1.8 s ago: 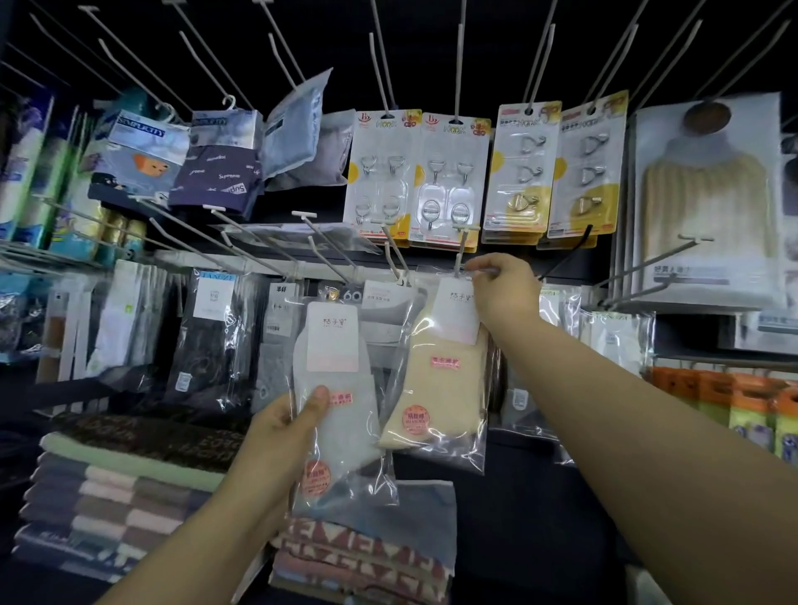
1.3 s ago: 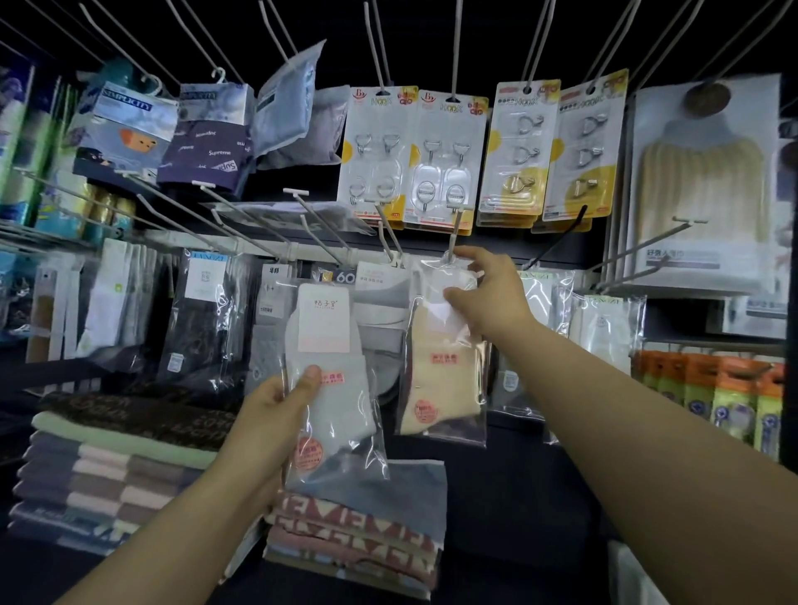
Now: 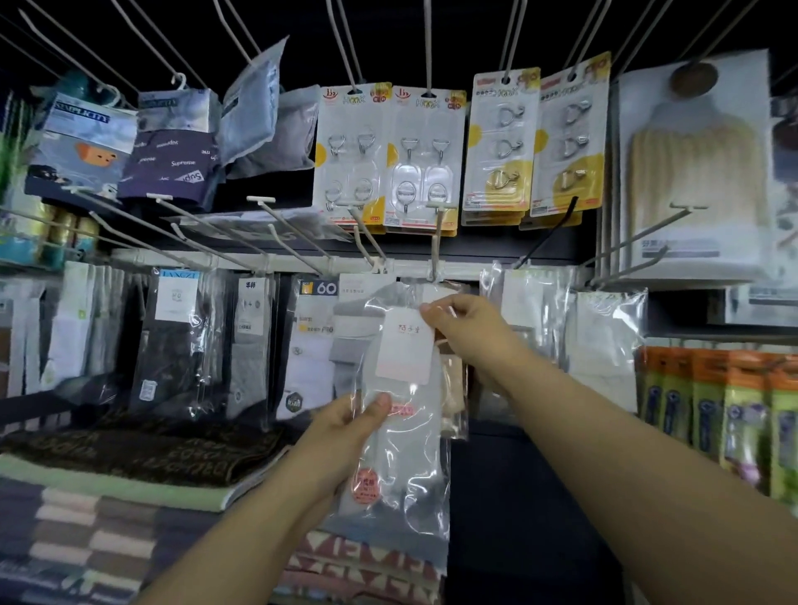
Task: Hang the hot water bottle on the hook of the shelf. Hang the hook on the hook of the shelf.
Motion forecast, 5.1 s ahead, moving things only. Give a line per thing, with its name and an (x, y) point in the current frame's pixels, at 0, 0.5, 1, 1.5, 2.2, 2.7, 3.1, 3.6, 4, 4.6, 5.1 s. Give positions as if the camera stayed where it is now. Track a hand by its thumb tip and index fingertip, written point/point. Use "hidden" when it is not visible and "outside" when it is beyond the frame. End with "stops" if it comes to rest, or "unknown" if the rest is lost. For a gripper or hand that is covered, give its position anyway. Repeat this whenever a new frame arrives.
pale grey socks in clear packet: (403, 418) (433, 365) (444, 362) (436, 385) stops
left hand: (390, 391)/(396, 394) (372, 372)/(361, 366) (349, 384)/(348, 380) (322, 425)/(325, 422) outside unknown
right hand: (421, 304)/(419, 314) (455, 264)/(461, 250) (442, 270)/(438, 256) (466, 312)/(482, 275) outside unknown

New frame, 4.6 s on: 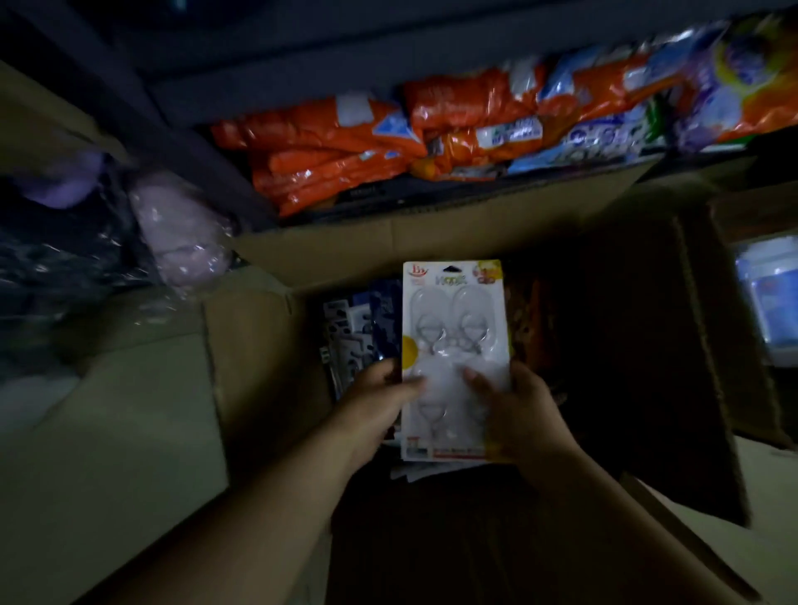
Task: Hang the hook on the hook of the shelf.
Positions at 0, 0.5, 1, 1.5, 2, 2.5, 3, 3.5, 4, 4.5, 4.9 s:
white and yellow pack of four hooks: (454, 362) (392, 410) (389, 384) (358, 414) hidden hidden hidden hidden hidden hidden hidden
white and yellow pack of four hooks: (500, 304) (500, 304) (523, 332) (541, 376) hidden hidden hidden hidden hidden hidden hidden
left hand: (429, 385)/(430, 372) (367, 429)/(378, 412) (374, 408)/(381, 398) (332, 440)/(344, 421) unknown
right hand: (465, 369)/(468, 365) (502, 407)/(497, 408) (479, 360)/(531, 316) (565, 408)/(563, 377) unknown

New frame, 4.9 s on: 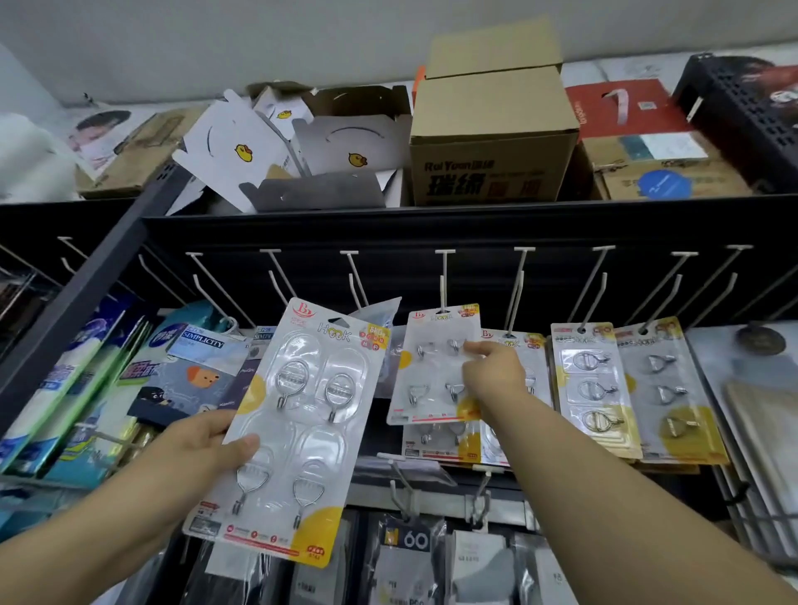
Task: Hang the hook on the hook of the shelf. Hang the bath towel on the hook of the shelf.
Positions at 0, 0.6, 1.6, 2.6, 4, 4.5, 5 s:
white and yellow pack of four hooks: (293, 432) (380, 403) (431, 335) (435, 372) hidden hidden hidden
white and yellow pack of four hooks: (435, 364) (462, 368) (462, 368) hidden hidden hidden hidden
left hand: (254, 444)/(272, 434) (347, 421)/(359, 416) (320, 425)/(322, 421) (301, 477)/(306, 473) unknown
right hand: (482, 375)/(470, 344) (432, 390)/(424, 398) (452, 338)/(448, 341) (466, 414)/(480, 396) unknown

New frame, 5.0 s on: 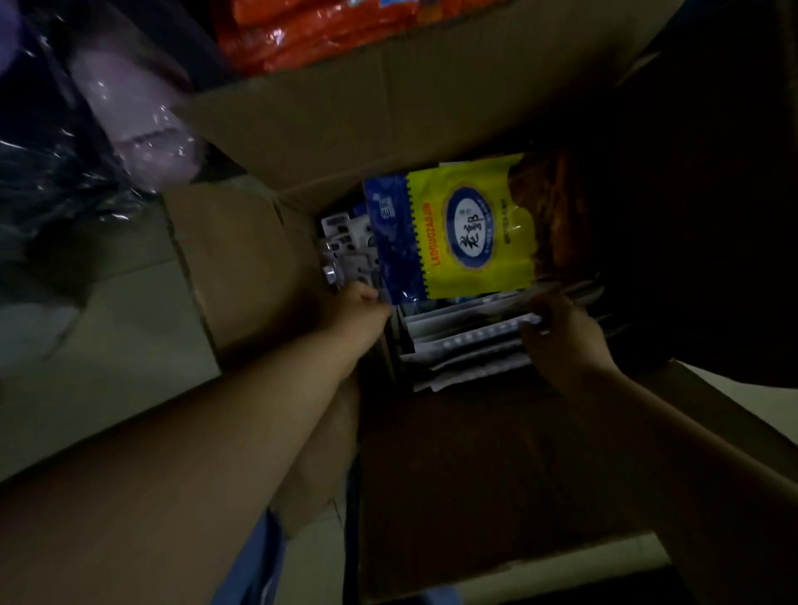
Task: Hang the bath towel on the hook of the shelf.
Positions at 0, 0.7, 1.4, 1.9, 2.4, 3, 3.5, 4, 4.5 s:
black checkered bath towel packet: (486, 334) (490, 337) (520, 311) (522, 381) hidden hidden hidden hidden hidden
grey-brown checkered bath towel packet: hidden hidden (421, 290) (342, 217) hidden hidden hidden hidden hidden
left hand: (389, 304)/(385, 295) (378, 361)/(383, 354) (352, 368)/(351, 353) (410, 434)/(428, 295) unknown
right hand: (527, 322)/(529, 297) (505, 348)/(487, 324) (558, 324)/(558, 304) (660, 295)/(584, 281) unknown

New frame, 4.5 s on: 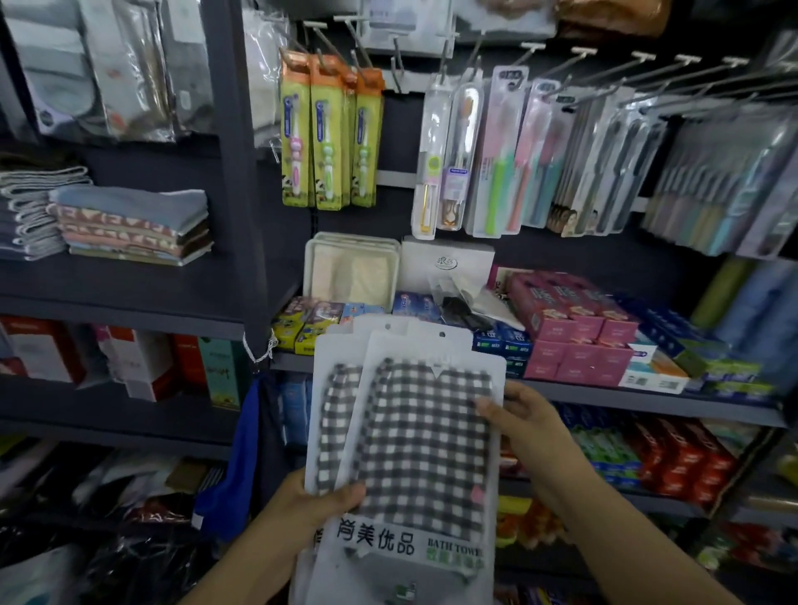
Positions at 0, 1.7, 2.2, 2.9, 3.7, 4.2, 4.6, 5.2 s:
black checkered bath towel packet: (418, 472) outside outside outside outside outside hidden hidden
grey-brown checkered bath towel packet: (330, 449) (382, 91) outside outside outside outside outside outside
left hand: (365, 491)/(367, 478) (401, 56)/(362, 81) outside outside outside outside outside outside
right hand: (475, 398)/(476, 387) outside outside outside outside outside outside outside

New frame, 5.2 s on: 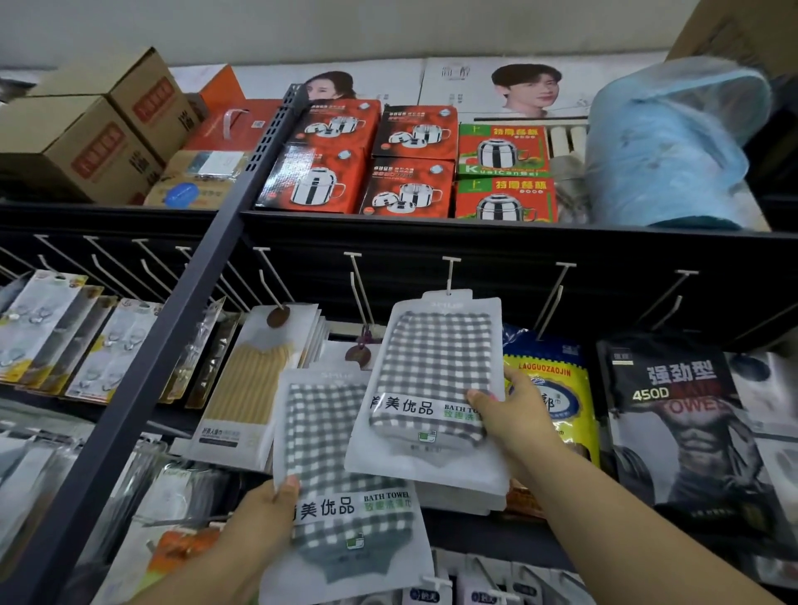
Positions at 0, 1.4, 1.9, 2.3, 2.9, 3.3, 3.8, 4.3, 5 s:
green checkered bath towel packet: (345, 480) (426, 393) (432, 378) (428, 380) (431, 394) (427, 407) (438, 407) (426, 412) (438, 413)
left hand: (295, 469)/(306, 486) (306, 475)/(305, 475) (200, 448)/(181, 399) (171, 459)/(146, 395) (157, 427)/(153, 390) (161, 417)/(144, 385) (169, 434)/(146, 430) (166, 467)/(146, 435) (185, 429)/(159, 412)
right hand: (467, 388)/(482, 369) (458, 441)/(465, 447) (462, 417)/(463, 426) (462, 422)/(462, 429) (461, 436)/(471, 437) (449, 451)/(467, 407) (401, 437)/(437, 381) (408, 438)/(445, 387) (410, 453)/(439, 412)

